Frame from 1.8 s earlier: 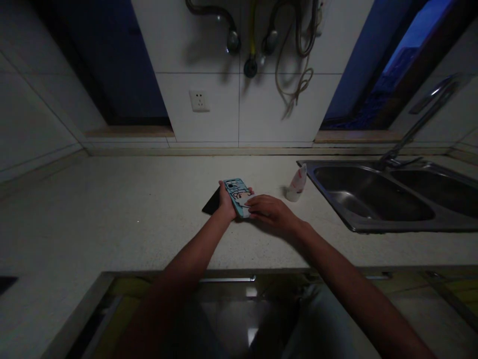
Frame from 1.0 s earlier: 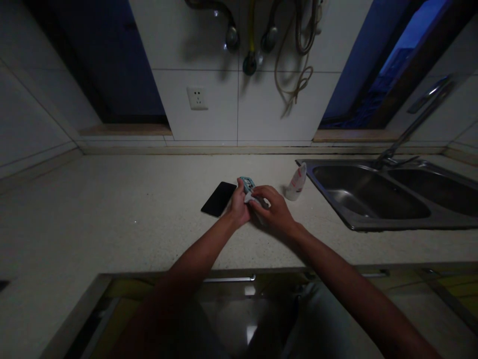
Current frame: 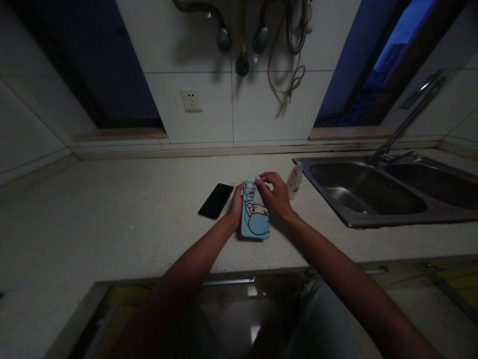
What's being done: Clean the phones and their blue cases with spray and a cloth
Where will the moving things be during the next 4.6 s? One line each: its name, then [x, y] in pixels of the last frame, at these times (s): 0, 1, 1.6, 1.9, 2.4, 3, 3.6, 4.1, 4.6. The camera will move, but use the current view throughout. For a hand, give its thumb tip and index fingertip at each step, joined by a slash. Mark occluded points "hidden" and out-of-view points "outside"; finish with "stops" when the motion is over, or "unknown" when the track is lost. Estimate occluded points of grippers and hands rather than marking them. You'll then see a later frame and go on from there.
blue cartoon phone case: [255, 210] [248, 203] [249, 205] [250, 206] [250, 206] [250, 206] [249, 205] [240, 207] [255, 206]
left hand: [246, 183]/[258, 187] [234, 185]/[241, 184] [236, 183]/[244, 184] [238, 182]/[244, 185] [237, 183]/[244, 186] [236, 185]/[246, 186] [234, 178]/[245, 188] stops
right hand: [258, 181]/[260, 184] [255, 192]/[249, 186] [262, 188]/[257, 185] [257, 199]/[247, 194] [255, 202]/[245, 196] [261, 191]/[256, 186] [253, 197]/[252, 195] [268, 192]/[264, 187] [252, 196]/[251, 199]

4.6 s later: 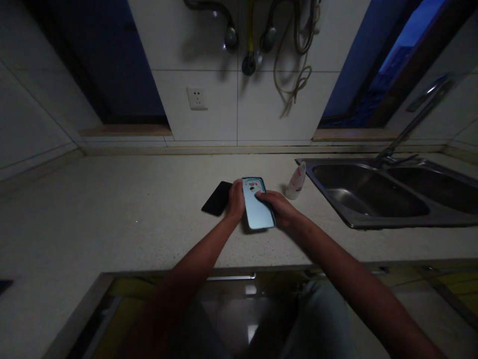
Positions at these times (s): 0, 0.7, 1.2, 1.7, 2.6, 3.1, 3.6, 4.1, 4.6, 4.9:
blue cartoon phone case: [258, 203] [259, 205] [258, 221] stops
white smartphone with black screen: [217, 198] [223, 192] [226, 193] [231, 192] [260, 211] [249, 204] [255, 207] [256, 208] [251, 203] [255, 209]
small white cloth: hidden hidden hidden [271, 190] [267, 178] [249, 197] [260, 184] [248, 187] [257, 197] [255, 182]
left hand: [239, 178]/[246, 184] [233, 194]/[222, 187] [236, 178]/[222, 177] [233, 172]/[237, 180] [242, 180]/[269, 186] [230, 178]/[255, 181] [234, 177]/[260, 180] [236, 178]/[260, 182] [235, 178]/[256, 180] [239, 179]/[260, 181]
right hand: [256, 194]/[254, 197] [256, 199]/[255, 194] [265, 192]/[264, 187] [270, 188]/[270, 192] [265, 191]/[261, 179] [249, 213]/[241, 211] [255, 199]/[249, 186] [244, 214]/[237, 202] [255, 208]/[252, 210] [254, 200]/[249, 184]

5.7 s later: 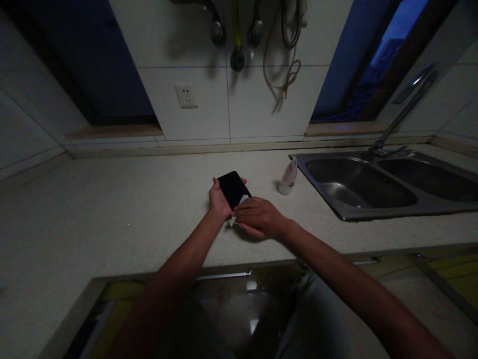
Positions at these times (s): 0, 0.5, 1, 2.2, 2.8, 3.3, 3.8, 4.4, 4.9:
white smartphone with black screen: [237, 195] [237, 197] [237, 196] [233, 198] [234, 199] [229, 198] [241, 206] [246, 213] [242, 207]
small white cloth: [239, 207] [244, 188] [263, 205] [241, 200] [237, 210] [239, 201] [254, 176] [256, 171] [246, 194]
left hand: [215, 178]/[236, 174] [216, 176]/[239, 175] [215, 178]/[237, 174] [222, 177]/[229, 181] [229, 172]/[234, 184] [218, 173]/[235, 176] [235, 177]/[249, 176] [239, 180]/[259, 184] [227, 174]/[253, 173]
right hand: [240, 225]/[234, 225] [248, 201]/[240, 194] [253, 204]/[255, 216] [249, 207]/[240, 201] [242, 226]/[235, 212] [242, 212]/[234, 209] [249, 199]/[242, 186] [246, 200]/[243, 181] [250, 206]/[243, 208]

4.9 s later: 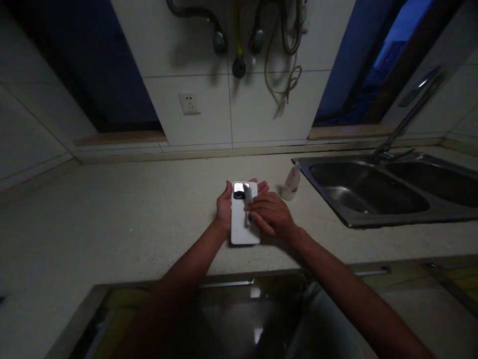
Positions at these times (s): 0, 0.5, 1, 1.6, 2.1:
small white cloth: [249, 200] [255, 186] [246, 189] [255, 185] [258, 186]
right hand: [252, 213]/[246, 214] [256, 205]/[250, 201] [250, 209]/[240, 201] [255, 200]/[248, 196] [259, 199]/[251, 195]

